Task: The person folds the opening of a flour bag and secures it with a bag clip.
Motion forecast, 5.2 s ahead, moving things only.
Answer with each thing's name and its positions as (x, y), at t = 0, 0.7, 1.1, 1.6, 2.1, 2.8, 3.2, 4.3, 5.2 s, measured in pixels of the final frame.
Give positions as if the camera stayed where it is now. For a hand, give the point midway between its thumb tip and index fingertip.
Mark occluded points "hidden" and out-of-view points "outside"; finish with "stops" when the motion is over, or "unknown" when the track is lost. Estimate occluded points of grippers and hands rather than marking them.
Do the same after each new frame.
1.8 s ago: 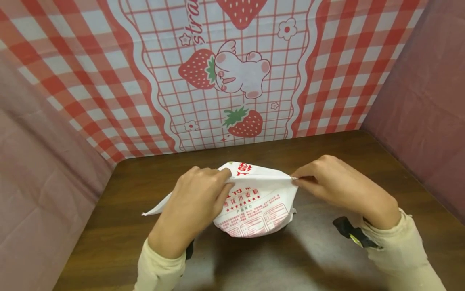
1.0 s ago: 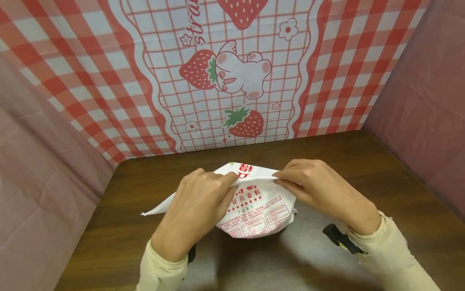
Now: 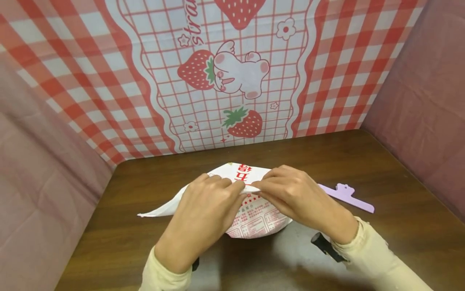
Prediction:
purple bag clip: (345, 196) (345, 196) (345, 196) (345, 196) (345, 196) (345, 196) (345, 196) (339, 198) (343, 208)
right hand: (260, 191) (267, 190) (275, 187) (287, 184) (297, 185) (320, 180) (326, 193) (349, 192) (351, 202)

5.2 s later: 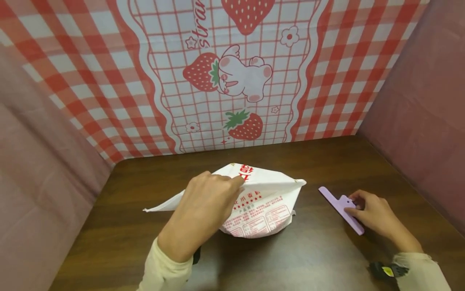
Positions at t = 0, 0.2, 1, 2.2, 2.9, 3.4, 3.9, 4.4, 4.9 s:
purple bag clip: (343, 209) (343, 211) (342, 210) (335, 170) (333, 158) (337, 152) (332, 157) stops
right hand: (348, 204) (349, 207) (342, 207) (339, 174) (342, 163) (347, 157) (341, 160) (344, 162) (343, 164)

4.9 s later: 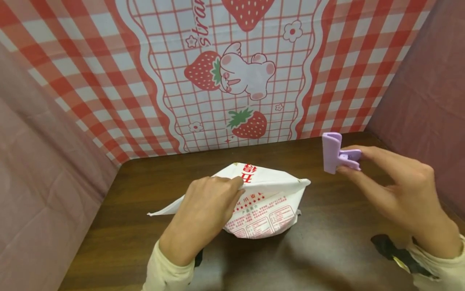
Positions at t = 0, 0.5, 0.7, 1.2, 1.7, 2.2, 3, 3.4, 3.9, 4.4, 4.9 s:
purple bag clip: (336, 154) (317, 169) (306, 167) (289, 173) (287, 176) (284, 178) (278, 185) (276, 187) (276, 189) (278, 186) (279, 185)
right hand: (348, 164) (333, 177) (323, 174) (303, 177) (300, 178) (297, 181) (291, 186) (288, 187) (288, 188) (284, 183) (288, 185)

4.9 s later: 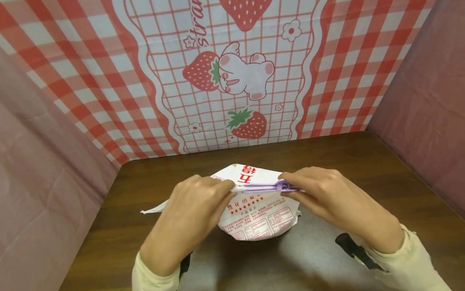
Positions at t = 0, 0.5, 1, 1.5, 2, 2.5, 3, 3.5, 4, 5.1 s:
white flour bag with red print: (251, 204) (252, 204) (252, 204) (251, 204) (251, 204) (251, 203) (251, 204) (252, 202) (251, 201) (252, 193)
purple bag clip: (278, 187) (276, 188) (274, 188) (273, 188) (274, 189) (272, 189) (274, 185) (275, 181) (275, 175) (276, 168)
left hand: (236, 196) (237, 197) (236, 196) (237, 196) (241, 195) (241, 193) (241, 189) (237, 181) (235, 176) (247, 173)
right hand: (286, 186) (287, 187) (284, 188) (282, 190) (281, 190) (279, 190) (279, 183) (281, 183) (280, 178) (284, 167)

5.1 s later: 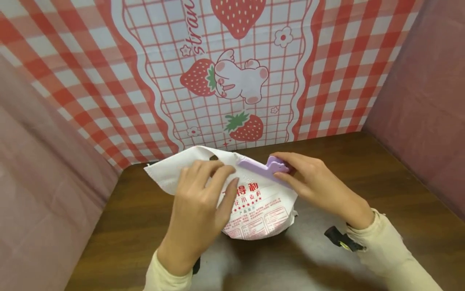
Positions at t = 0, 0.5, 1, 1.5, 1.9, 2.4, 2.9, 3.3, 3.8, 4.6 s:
white flour bag with red print: (247, 194) (249, 199) (244, 204) (245, 204) (245, 204) (246, 204) (247, 204) (246, 199) (245, 194) (245, 186)
purple bag clip: (270, 170) (269, 176) (270, 196) (270, 196) (270, 196) (271, 198) (271, 198) (269, 192) (268, 186) (266, 176)
left hand: (240, 175) (254, 224) (223, 238) (228, 228) (239, 222) (241, 218) (240, 218) (239, 214) (238, 210) (238, 201)
right hand: (277, 169) (278, 179) (287, 187) (295, 209) (288, 217) (284, 211) (283, 210) (282, 208) (281, 204) (280, 195)

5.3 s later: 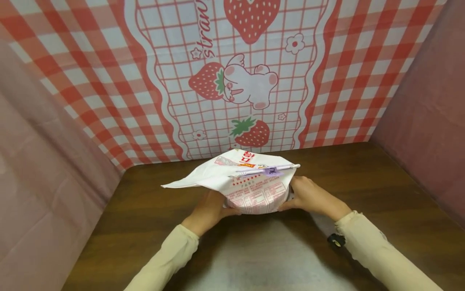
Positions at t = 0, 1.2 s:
white flour bag with red print: (248, 183) (248, 162)
purple bag clip: (270, 171) (262, 146)
left hand: (243, 198) (240, 173)
right hand: (282, 195) (277, 174)

